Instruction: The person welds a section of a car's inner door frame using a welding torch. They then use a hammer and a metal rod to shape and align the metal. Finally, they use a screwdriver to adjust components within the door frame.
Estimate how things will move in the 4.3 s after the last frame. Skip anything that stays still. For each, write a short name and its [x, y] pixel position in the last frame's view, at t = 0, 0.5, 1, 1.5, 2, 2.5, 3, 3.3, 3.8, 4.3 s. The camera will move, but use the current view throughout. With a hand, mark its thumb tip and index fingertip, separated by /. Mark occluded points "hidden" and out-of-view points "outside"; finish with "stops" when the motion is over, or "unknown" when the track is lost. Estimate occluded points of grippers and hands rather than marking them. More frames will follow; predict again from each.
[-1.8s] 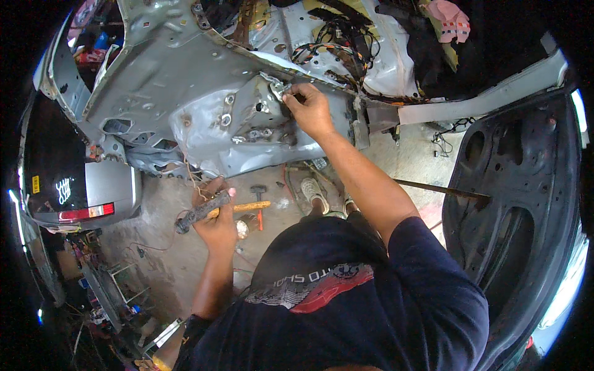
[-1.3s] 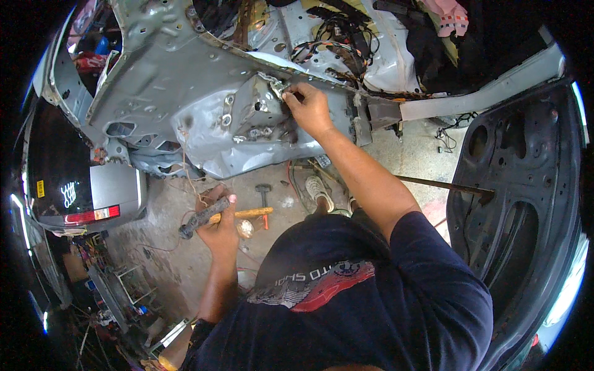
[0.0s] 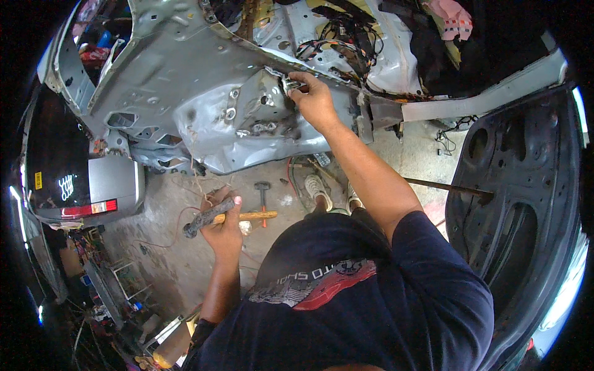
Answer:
thin bent welding rod: [197, 178] [199, 181] [201, 178] [204, 176] [208, 174] stops

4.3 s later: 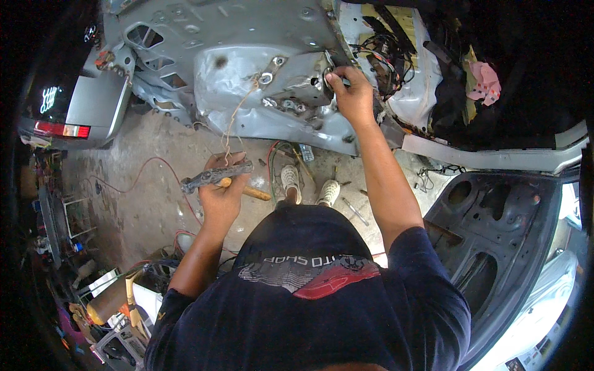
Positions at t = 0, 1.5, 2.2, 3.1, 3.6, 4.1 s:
wooden-handled hammer: [225, 181] [202, 178] hidden hidden hidden [189, 189]
silver door striker: [329, 78] [313, 74] [323, 71] stops
left hand: [247, 172]/[242, 157] [216, 159]/[210, 156] [212, 172]/[207, 171] [216, 169]/[211, 168] [215, 170]/[209, 168] [195, 190]/[191, 184]
right hand: [329, 76]/[335, 75] [319, 79]/[323, 76] [321, 75]/[327, 74] stops

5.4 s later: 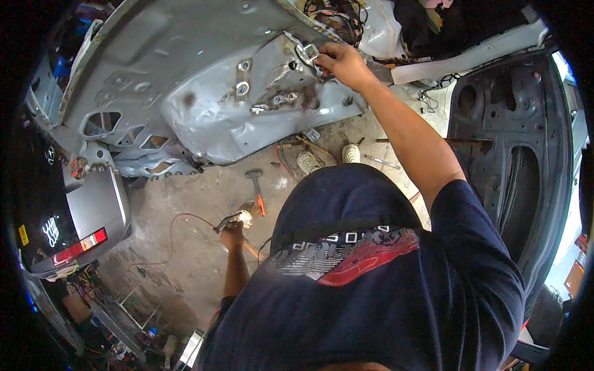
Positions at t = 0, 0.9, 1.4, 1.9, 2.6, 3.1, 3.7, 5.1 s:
wooden-handled hammer: [232, 225] [232, 228] [229, 230] [221, 230] hidden hidden [215, 217] [228, 250]
silver door striker: [309, 54] [306, 55] [300, 56] [292, 59] [288, 57] [285, 56] [300, 58] [283, 60]
left hand: [241, 222]/[235, 222] [242, 226]/[235, 226] [240, 230]/[234, 232] [233, 229]/[230, 231] [246, 185]/[239, 186] [236, 198]/[230, 198] [227, 220]/[222, 223] [242, 251]/[235, 254]
right hand: [315, 61]/[316, 59] [312, 57]/[311, 57] [306, 60]/[310, 63] [303, 75]/[298, 50] [298, 71]/[296, 65] [302, 69]/[300, 60] [305, 57]/[308, 59] [289, 57]/[291, 57]

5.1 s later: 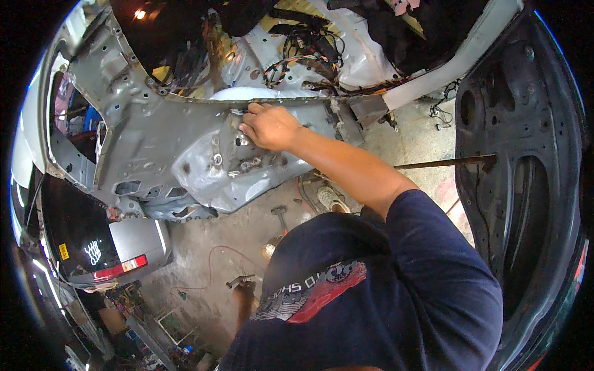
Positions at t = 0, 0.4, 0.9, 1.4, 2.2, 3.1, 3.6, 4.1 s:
wooden-handled hammer: [241, 281] [247, 286] [256, 286] [254, 293] [242, 294] [244, 285] stops
silver door striker: [241, 132] [244, 129] [254, 124] [250, 131] [235, 148] stops
left hand: [253, 282]/[248, 284] [258, 287]/[253, 287] [269, 286]/[264, 289] [269, 290]/[261, 292] [257, 294]/[249, 293] [258, 285]/[250, 284] [259, 290]/[252, 290] [262, 290]/[252, 289]
right hand: [244, 129]/[250, 125] [245, 129]/[252, 125] [248, 128]/[252, 122] [250, 129]/[254, 123] [247, 137]/[249, 133] [259, 131]/[260, 123] [260, 134]/[263, 132] [259, 135]/[263, 133]

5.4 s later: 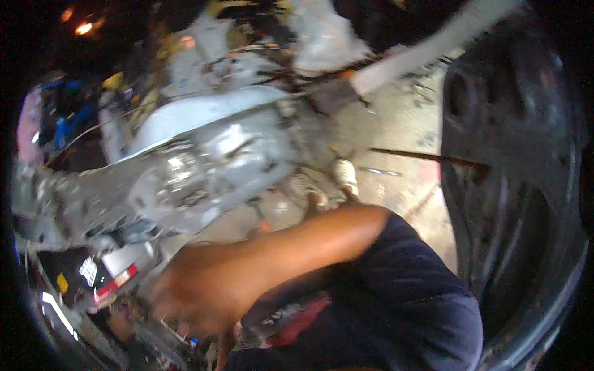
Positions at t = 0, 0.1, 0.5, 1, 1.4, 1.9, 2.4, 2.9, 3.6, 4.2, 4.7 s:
wooden-handled hammer: hidden hidden hidden [245, 316] [255, 316] [258, 307] [261, 298] [256, 296] [258, 297] [254, 293] [252, 293]
orange-handled screwdriver: hidden hidden hidden hidden hidden hidden [217, 133] [178, 141] [190, 155] [175, 142] [178, 146]
left hand: [237, 300]/[232, 299] [237, 298]/[231, 297] [248, 307]/[239, 305] [259, 318]/[249, 316] [269, 311]/[259, 305] [261, 244]/[257, 239] [274, 300]/[271, 295] [272, 299]/[267, 299] [272, 305]/[265, 298] [267, 302]/[267, 299] [263, 296]/[261, 296]
right hand: [188, 322]/[174, 308] [187, 352]/[173, 342] [252, 287]/[241, 273] [334, 73]/[343, 66] [321, 70]/[326, 59] unknown

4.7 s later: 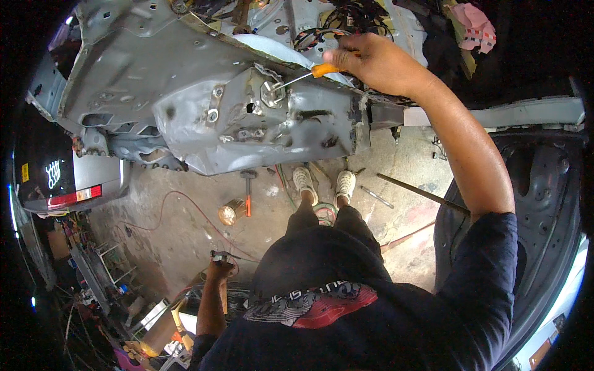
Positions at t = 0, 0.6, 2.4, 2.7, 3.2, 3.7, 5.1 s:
wooden-handled hammer: [223, 257] [218, 262] [211, 262] [212, 270] [210, 265] [210, 264] [207, 253]
orange-handled screwdriver: [317, 71] [315, 70] [328, 73] [345, 74] [337, 77] [333, 80] [327, 78]
left hand: [234, 265]/[230, 263] [230, 272]/[232, 267] [220, 266]/[220, 265] [221, 265]/[222, 262] [220, 259]/[220, 257] [220, 258]/[220, 257] [215, 258]/[213, 258]
right hand: [326, 55]/[343, 58] [325, 59]/[336, 55] [343, 58]/[344, 50] [365, 70]/[364, 60] [354, 79]/[350, 63] [349, 81]/[345, 71] [327, 71]/[330, 61]

